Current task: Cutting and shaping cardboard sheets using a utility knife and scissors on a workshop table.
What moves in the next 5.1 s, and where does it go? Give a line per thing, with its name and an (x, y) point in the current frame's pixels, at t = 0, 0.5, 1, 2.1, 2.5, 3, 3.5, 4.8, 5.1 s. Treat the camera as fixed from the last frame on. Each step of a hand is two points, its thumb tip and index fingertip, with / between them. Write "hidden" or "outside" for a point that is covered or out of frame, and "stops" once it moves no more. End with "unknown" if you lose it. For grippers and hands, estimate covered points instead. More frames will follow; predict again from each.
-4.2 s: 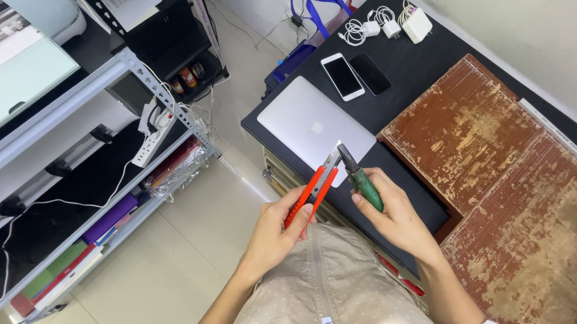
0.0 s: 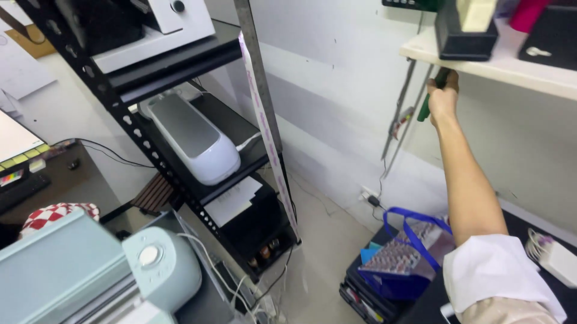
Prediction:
green-handled pliers: (433, 94) (434, 78) hidden hidden hidden hidden hidden hidden hidden
right hand: (430, 76)/(452, 63) (429, 70)/(445, 57) (305, 270)/(309, 258) unknown

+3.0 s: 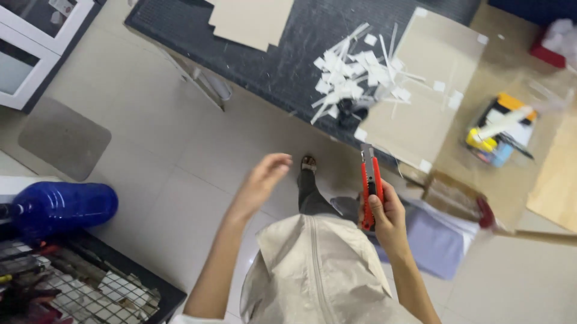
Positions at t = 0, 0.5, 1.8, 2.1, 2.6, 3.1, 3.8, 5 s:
red utility knife: (371, 187) (341, 30) (311, 7) (311, 7) (310, 3) (310, 4) (311, 17) (298, 34)
notched cardboard sheet: (252, 16) (252, 16) (274, 21) stops
left hand: (283, 168)/(286, 157) (228, 53)/(227, 53) (291, 39)/(307, 28) (292, 41)/(308, 29) (293, 38)/(308, 25) (293, 38)/(308, 25) (290, 46)/(308, 30) (285, 48)/(309, 26)
right hand: (372, 194)/(367, 177) (342, 30)/(339, 26) (302, 13)/outside (303, 16)/outside (303, 12)/outside (302, 12)/outside (306, 26)/(315, 10) (290, 44)/(302, 30)

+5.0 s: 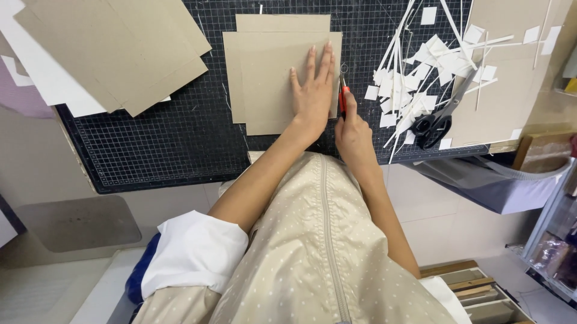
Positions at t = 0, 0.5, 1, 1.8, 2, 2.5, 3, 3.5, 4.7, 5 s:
red utility knife: (343, 99) (343, 133) (384, 168) (412, 186) (423, 190) (377, 113) (360, 73) (353, 70) (338, 78) (334, 87)
notched cardboard sheet: (282, 75) (282, 75) (282, 75) (277, 88) (277, 88) (275, 83) (269, 80) stops
left hand: (313, 99)/(334, 54) (314, 111)/(333, 53) (335, 104)/(340, 47) (394, 119)/(382, 120) (408, 117)/(401, 121) (320, 110)/(314, 52) (308, 98)/(317, 51) (310, 95)/(318, 51) (310, 107)/(317, 51) (306, 100)/(317, 51)
right hand: (343, 120)/(346, 91) (341, 149)/(343, 119) (364, 159)/(370, 133) (384, 168)/(389, 147) (397, 173)/(398, 154) (343, 111)/(354, 83) (336, 88)/(343, 61) (334, 86)/(340, 59) (335, 92)/(337, 63) (337, 99)/(337, 69)

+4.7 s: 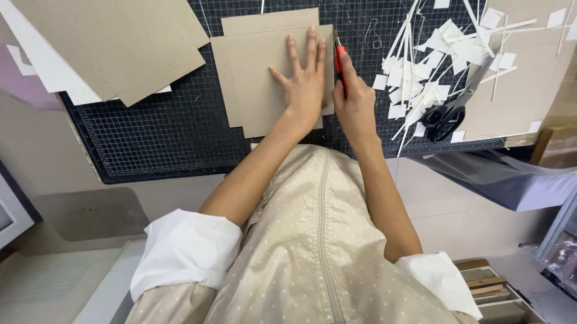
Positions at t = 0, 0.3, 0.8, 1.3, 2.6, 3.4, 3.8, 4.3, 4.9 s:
red utility knife: (341, 63) (340, 70) (339, 92) (339, 115) (410, 128) (373, 110) stops
notched cardboard sheet: (272, 73) (272, 73) (272, 73) (272, 73) (279, 68) (281, 115) (361, 140) (331, 242) (293, 239)
black-handled scissors: (455, 106) (455, 106) (455, 106) (455, 106) (455, 106) (449, 113) (422, 139) (427, 241) (409, 251)
left hand: (315, 98)/(322, 39) (310, 90)/(323, 38) (307, 94)/(324, 38) (310, 94)/(324, 39) (337, 63)/(346, 34) (324, 96)/(316, 77) (396, 100)/(394, 94) (394, 192)/(393, 174) (338, 191)/(325, 179)
right hand: (340, 81)/(343, 50) (342, 88)/(342, 57) (341, 108)/(342, 80) (340, 130)/(341, 103) (394, 138)/(414, 116) (451, 127)/(470, 118) (438, 190)/(432, 146) (452, 306)/(422, 256) (428, 309)/(407, 264)

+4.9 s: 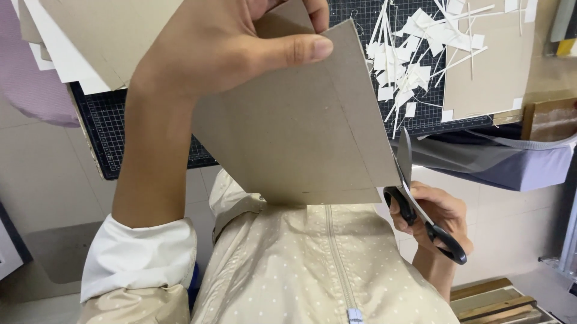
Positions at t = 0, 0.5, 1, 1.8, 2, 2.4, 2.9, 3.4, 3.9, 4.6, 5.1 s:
notched cardboard sheet: (293, 117) (284, 114) (281, 113) (279, 114) (278, 114) (277, 115) (277, 115) (278, 115) (276, 116) (275, 116) (269, 119)
black-handled scissors: (413, 198) (408, 202) (407, 202) (405, 200) (405, 198) (401, 193) (398, 190) (396, 178) (392, 174) (390, 156) (392, 157)
left hand: (329, 46)/(317, 33) (306, 39)/(294, 28) (299, 38)/(288, 25) (300, 37)/(291, 26) (299, 37)/(292, 27) (299, 37)/(290, 30) (297, 37)/(288, 28) (299, 38)/(288, 30) (297, 40)/(288, 31) (303, 41)/(290, 35) (300, 44)/(284, 40)
right hand: (439, 237)/(412, 196) (432, 240)/(408, 202) (432, 242)/(407, 203) (428, 237)/(411, 200) (419, 232)/(410, 200) (415, 232)/(410, 200) (414, 229)/(405, 196) (411, 216)/(399, 180) (408, 216)/(401, 183) (410, 196)/(393, 156) (410, 196)/(391, 159)

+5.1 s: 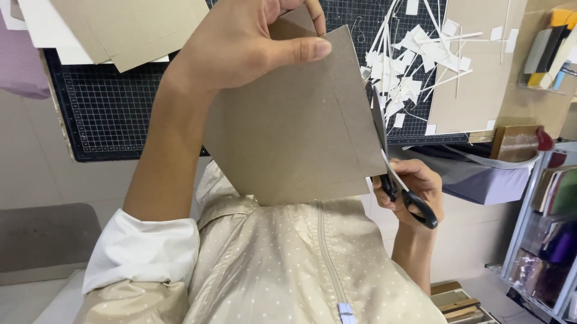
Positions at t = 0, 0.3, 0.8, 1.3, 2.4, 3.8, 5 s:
red utility knife: (367, 89) (367, 89) hidden hidden hidden hidden (353, 94)
notched cardboard sheet: (289, 118) (287, 116) (286, 117) (286, 119) (276, 118) (268, 117) outside
black-handled scissors: (390, 167) (388, 167) (385, 163) (388, 164) (379, 143) (399, 93) (408, 94)
left hand: (333, 46)/(317, 41) (325, 44)/(312, 35) (323, 45)/(311, 32) (324, 47)/(311, 35) (317, 44)/(298, 37) (321, 43)/(302, 35) outside
right hand: (408, 206)/(393, 168) (394, 201)/(391, 164) (399, 201)/(394, 165) (405, 201)/(390, 163) (390, 180)/(387, 144) (407, 135)/(408, 108) (334, 100)/(351, 82)

